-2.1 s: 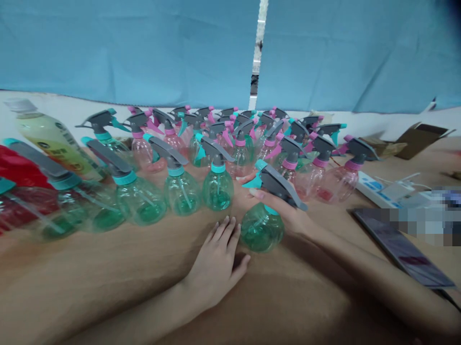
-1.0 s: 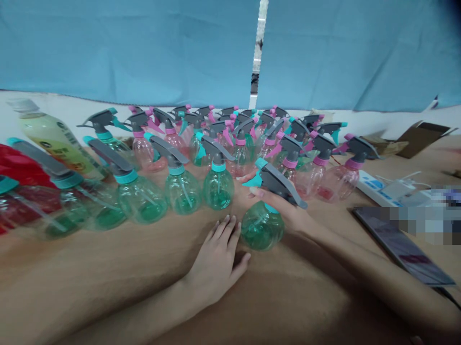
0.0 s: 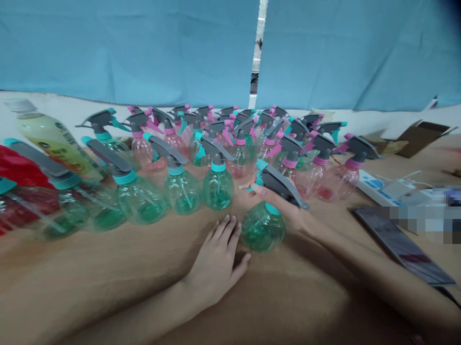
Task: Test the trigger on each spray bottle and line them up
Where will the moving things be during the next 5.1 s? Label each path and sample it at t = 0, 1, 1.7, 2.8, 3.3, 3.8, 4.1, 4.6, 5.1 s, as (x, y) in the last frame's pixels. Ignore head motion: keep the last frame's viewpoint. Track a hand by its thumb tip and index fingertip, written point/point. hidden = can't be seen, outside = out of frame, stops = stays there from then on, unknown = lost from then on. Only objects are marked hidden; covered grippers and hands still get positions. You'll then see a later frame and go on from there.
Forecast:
right hand: (254, 189)/(248, 190) (252, 197)/(247, 192) (253, 199)/(245, 189) (253, 199)/(245, 189) (252, 198)/(245, 189) (253, 196)/(249, 192) (253, 194)/(253, 199) (255, 194)/(254, 199) (253, 199)/(249, 188)

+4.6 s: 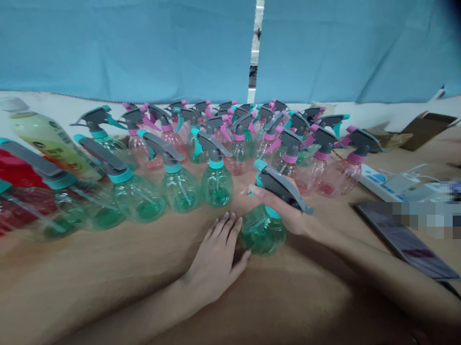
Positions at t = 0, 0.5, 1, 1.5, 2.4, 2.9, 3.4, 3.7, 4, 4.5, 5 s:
green spray bottle with teal trigger: (267, 222) (263, 223) (264, 222) (264, 223) (265, 222) (266, 222) (264, 222) (264, 222) (266, 218) (262, 199) (251, 180)
right hand: (253, 192)/(252, 196) (250, 197)/(246, 185) (250, 196)/(245, 184) (249, 197)/(245, 187) (252, 191)/(246, 191) (253, 191)/(247, 191) (260, 195)/(252, 198) (263, 204)/(255, 180) (255, 229)/(263, 202) (257, 211)/(262, 187) (242, 183)/(256, 161)

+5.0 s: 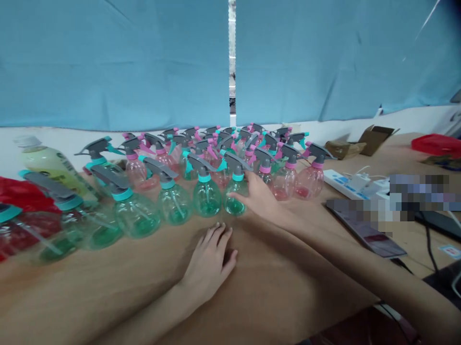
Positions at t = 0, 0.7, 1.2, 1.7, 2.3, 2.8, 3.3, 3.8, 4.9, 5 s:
pink spray bottle with pink trigger: (264, 179) (264, 179) (261, 181) (265, 186) (257, 246) (258, 253) (259, 236) (248, 221) (242, 214) (242, 212)
left hand: (232, 250)/(231, 232) (231, 249)/(232, 232) (240, 241)/(241, 224) (250, 231)/(250, 217) (262, 264)/(246, 221) (263, 280)/(256, 246) (252, 267)/(245, 228) (235, 253)/(231, 228) stops
right hand: (228, 194)/(239, 174) (236, 195)/(244, 172) (265, 181)/(271, 168) (263, 183)/(269, 173) (259, 243)/(259, 227) (246, 244)/(232, 213) (245, 209)/(242, 211) (240, 197)/(238, 200) (231, 191)/(231, 198) (231, 190)/(230, 195)

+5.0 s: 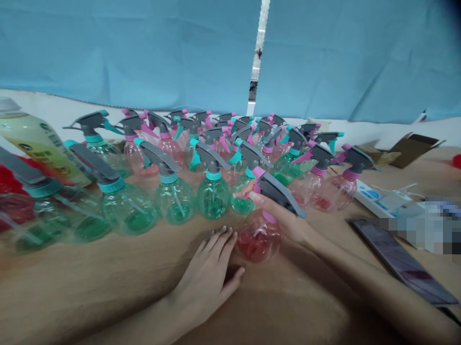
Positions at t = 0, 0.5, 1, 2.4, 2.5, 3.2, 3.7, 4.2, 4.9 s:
right hand: (251, 197)/(247, 203) (250, 202)/(245, 200) (249, 203)/(249, 201) (250, 204)/(243, 192) (250, 203)/(242, 191) (249, 200)/(251, 204) (251, 202)/(246, 199) stops

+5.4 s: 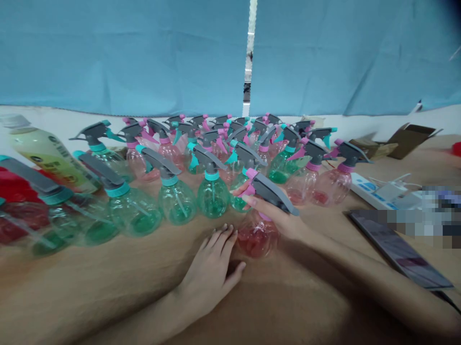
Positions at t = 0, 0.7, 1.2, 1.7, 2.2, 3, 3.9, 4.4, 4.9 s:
right hand: (246, 200)/(241, 197) (246, 200)/(241, 197) (247, 199)/(247, 204) (251, 195)/(249, 206) (252, 196)/(250, 209) (249, 199)/(245, 201) (249, 199)/(249, 205) (252, 198)/(250, 207) (253, 197)/(252, 209)

